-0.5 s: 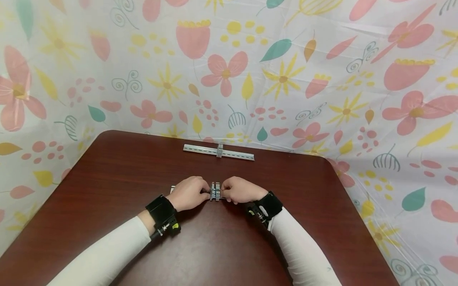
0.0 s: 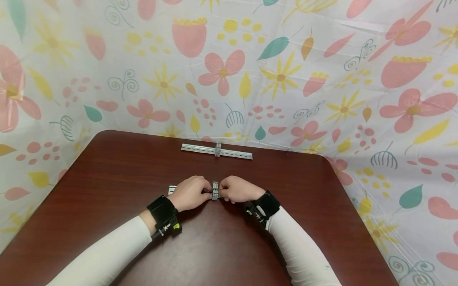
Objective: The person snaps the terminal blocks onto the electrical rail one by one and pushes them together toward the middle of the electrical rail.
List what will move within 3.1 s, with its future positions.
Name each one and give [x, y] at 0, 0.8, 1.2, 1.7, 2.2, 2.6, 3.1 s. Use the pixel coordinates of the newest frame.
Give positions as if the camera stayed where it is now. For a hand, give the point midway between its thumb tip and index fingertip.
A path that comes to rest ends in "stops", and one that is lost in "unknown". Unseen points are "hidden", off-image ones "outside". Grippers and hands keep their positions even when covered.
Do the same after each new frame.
slotted metal electrical rail: [213, 193] [213, 193] [214, 193] [213, 193] [215, 187] [215, 176] [216, 168]
gray terminal block: [214, 191] [214, 191] [214, 191] [214, 191] [215, 184] [216, 174] [217, 165]
gray terminal block: [217, 191] [217, 191] [217, 191] [217, 191] [218, 185] [218, 174] [220, 165]
left hand: [219, 197] [201, 188] [190, 193] [183, 193] [185, 184] [187, 173] [190, 162]
right hand: [227, 196] [243, 187] [249, 191] [257, 196] [258, 191] [257, 182] [256, 173]

